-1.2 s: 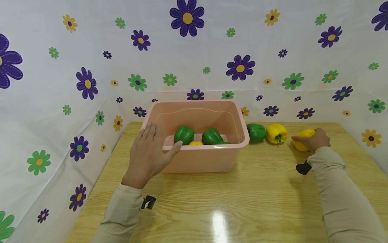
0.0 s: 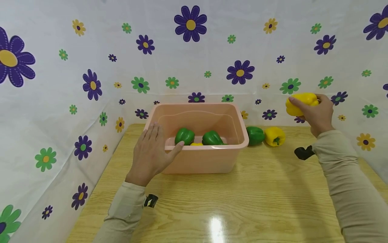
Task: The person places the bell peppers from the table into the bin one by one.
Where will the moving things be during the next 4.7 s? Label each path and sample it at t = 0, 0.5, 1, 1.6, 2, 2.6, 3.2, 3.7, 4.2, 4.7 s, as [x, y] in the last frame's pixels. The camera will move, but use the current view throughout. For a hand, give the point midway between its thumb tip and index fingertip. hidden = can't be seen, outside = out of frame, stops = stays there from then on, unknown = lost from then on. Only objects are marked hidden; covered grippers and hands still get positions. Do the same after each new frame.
yellow bell pepper: [301, 104] [281, 96] [261, 98] [242, 109] [238, 113] stops
right hand: [288, 98] [268, 91] [249, 93] [232, 104] [228, 109] [230, 108] [229, 109] stops

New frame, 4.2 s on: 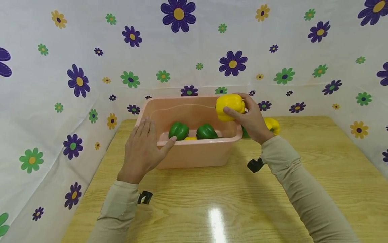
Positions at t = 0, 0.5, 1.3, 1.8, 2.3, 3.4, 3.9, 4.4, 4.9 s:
right hand: [220, 103] [219, 104] [218, 105] [219, 105] [218, 105] [219, 104] [247, 88] [263, 90] [263, 109]

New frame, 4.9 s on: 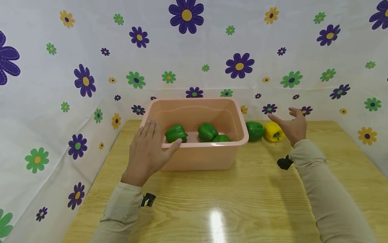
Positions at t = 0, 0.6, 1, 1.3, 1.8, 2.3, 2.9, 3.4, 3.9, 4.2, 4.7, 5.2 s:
yellow bell pepper: [274, 132] [274, 132] [277, 130] [276, 130] [278, 132] [284, 128] [284, 113] [273, 101] [264, 95] [257, 96] [246, 99] [238, 102]
right hand: [269, 112] [267, 124] [266, 127] [265, 128] [267, 129] [272, 124] [274, 110] [262, 98] [255, 94] [249, 95] [238, 98] [232, 103]

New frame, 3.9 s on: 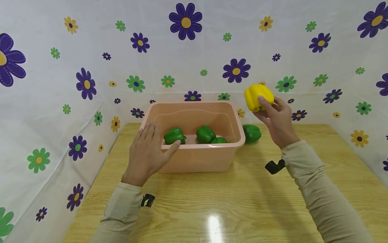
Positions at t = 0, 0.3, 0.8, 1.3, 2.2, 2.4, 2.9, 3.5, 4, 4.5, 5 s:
yellow bell pepper: [258, 97] [252, 98] [241, 101] [234, 105] [231, 109] [231, 108] [231, 108] [231, 108] [231, 108] [189, 134] [189, 134]
right hand: [251, 98] [245, 98] [235, 101] [229, 105] stops

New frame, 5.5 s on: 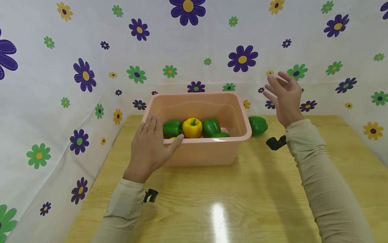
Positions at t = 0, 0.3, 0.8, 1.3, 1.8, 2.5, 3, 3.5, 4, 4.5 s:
green bell pepper: [258, 126] [258, 126] [258, 126] [255, 126] [256, 126] [262, 120] [274, 100] [256, 92] [239, 97] [231, 102]
right hand: [262, 78] [262, 85] [252, 112] [250, 121] [248, 124] [255, 117] [264, 96] [251, 89] [237, 94] [231, 100]

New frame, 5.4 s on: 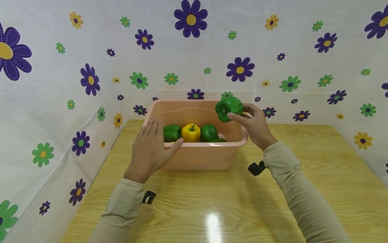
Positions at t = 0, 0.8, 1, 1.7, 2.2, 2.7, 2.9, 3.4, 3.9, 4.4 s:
green bell pepper: [229, 109] [236, 133] stops
pink plastic bin: [195, 135] [195, 135] [195, 135] [195, 135] [204, 135] [227, 134] stops
right hand: [225, 110] [225, 110] [225, 110] [229, 104] [230, 116] [251, 115] stops

